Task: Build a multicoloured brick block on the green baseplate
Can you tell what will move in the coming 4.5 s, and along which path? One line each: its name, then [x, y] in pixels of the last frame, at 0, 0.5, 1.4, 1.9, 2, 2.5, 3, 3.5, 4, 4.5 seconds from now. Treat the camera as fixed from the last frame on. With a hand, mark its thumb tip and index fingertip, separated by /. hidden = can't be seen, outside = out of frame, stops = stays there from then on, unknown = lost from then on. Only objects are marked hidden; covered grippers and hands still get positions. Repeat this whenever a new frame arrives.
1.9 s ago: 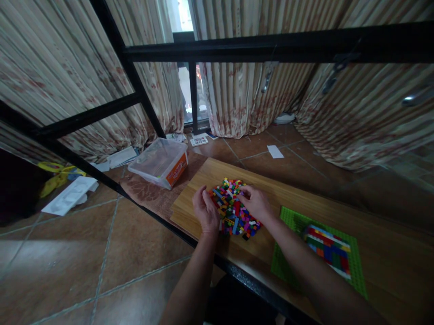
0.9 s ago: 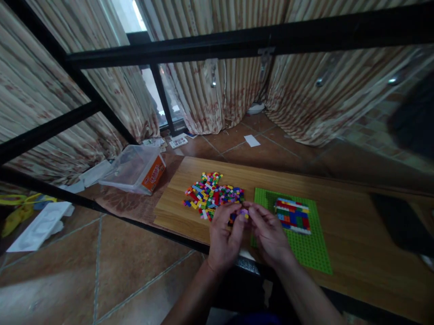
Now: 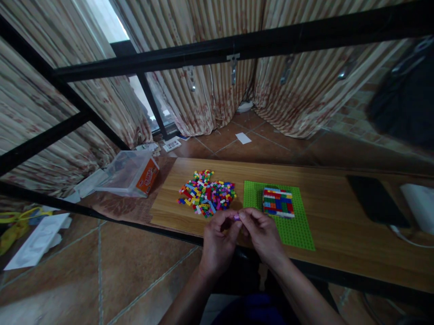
left hand: [242, 222]/[241, 217] [238, 218]/[236, 219] [208, 199]/[211, 196] [204, 203]/[210, 195] [204, 203]/[210, 196] [220, 232]/[225, 226] [186, 219]/[188, 212] [188, 207]/[187, 199] [193, 201]/[189, 197] [225, 219]/[231, 223]
right hand: [240, 213]/[236, 218] [236, 213]/[235, 221] [219, 195]/[213, 193] [226, 204]/[220, 204] [229, 211]/[222, 211] [273, 233]/[267, 230] [290, 237]/[288, 231] [288, 238]/[286, 232] [286, 234]/[282, 229] [242, 230]/[237, 216]

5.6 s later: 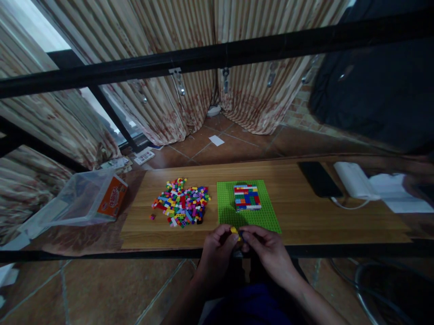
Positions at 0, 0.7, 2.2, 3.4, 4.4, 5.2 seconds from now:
long yellow brick: [235, 232] [232, 228] [229, 231] [243, 234] [254, 195] [254, 193]
blue brick: hidden [259, 194] [253, 195] [250, 198] stops
left hand: [239, 235]/[238, 237] [235, 231]/[233, 227] [233, 234]/[230, 229] [242, 236]/[244, 228] [238, 237]/[238, 233] [238, 238]/[238, 234]
right hand: [244, 231]/[238, 230] [260, 193]/[259, 192] [252, 193]/[255, 193] [247, 241]/[240, 227] [255, 200]/[251, 189] [252, 193]/[254, 187]

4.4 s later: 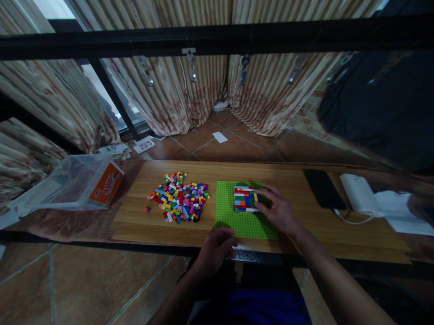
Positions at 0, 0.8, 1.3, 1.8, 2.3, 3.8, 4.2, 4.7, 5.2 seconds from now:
blue brick: hidden hidden hidden hidden hidden [262, 203] [260, 207] [252, 195] [252, 194]
left hand: [236, 241]/[235, 236] [236, 241]/[235, 237] [236, 242]/[235, 236] [225, 245]/[225, 241] [192, 236]/[193, 231] [194, 231]/[190, 225] stops
right hand: [256, 203]/[253, 192] [254, 196]/[256, 190] [253, 195]/[255, 191] [277, 204]/[273, 204] [220, 230]/[215, 227] [260, 204]/[262, 204] [262, 208]/[262, 207] [256, 197]/[253, 194] [255, 197]/[254, 195]

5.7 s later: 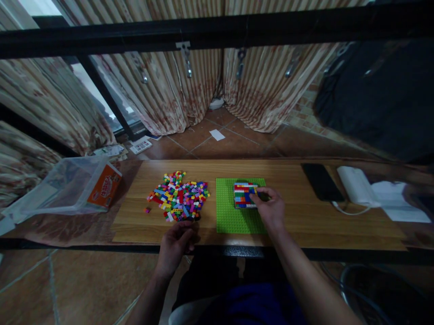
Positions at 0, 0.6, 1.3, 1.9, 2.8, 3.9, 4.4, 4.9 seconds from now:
dark blue brick: hidden hidden hidden [193, 224] [261, 195] [246, 193] stops
left hand: [195, 230]/[191, 225] [194, 230]/[191, 225] [192, 232]/[191, 227] [195, 226]/[199, 231] [200, 219]/[202, 217] stops
right hand: [253, 193]/[256, 191] [253, 188]/[256, 188] [200, 223]/[201, 219] [201, 231]/[193, 224] [262, 199]/[258, 193] [250, 195]/[247, 192] [253, 195]/[250, 191] [253, 186]/[254, 181]

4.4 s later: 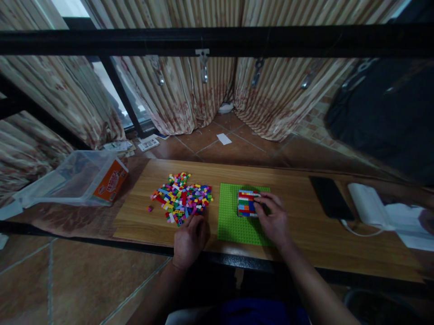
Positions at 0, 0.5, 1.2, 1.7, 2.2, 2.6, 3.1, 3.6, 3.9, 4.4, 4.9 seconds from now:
small yellow brick: hidden hidden hidden hidden [216, 207] [245, 208] [252, 198] [256, 197] [252, 199] hidden hidden
right hand: [258, 204]/[255, 200] [258, 195]/[260, 190] [257, 200]/[259, 190] [207, 202]/[201, 200] [217, 211]/[215, 209] [249, 213]/[245, 208] [254, 199]/[251, 199] [257, 200]/[259, 193] [262, 196]/[265, 190] [250, 195]/[256, 189] [250, 196]/[255, 188]

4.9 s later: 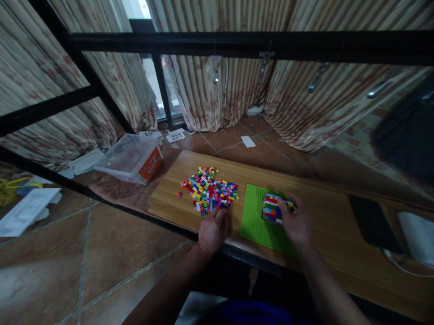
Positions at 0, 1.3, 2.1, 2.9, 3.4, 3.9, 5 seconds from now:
left hand: [226, 217]/[228, 216] [226, 216]/[228, 215] [226, 216]/[228, 215] [226, 216]/[227, 215] [226, 216]/[228, 214] [226, 216]/[228, 215] [228, 224]/[229, 225]
right hand: [280, 200]/[285, 194] [288, 214]/[283, 209] [281, 208]/[277, 210] [285, 200]/[286, 196] [279, 200]/[282, 196] [308, 204]/[297, 202] [226, 202]/[220, 202]

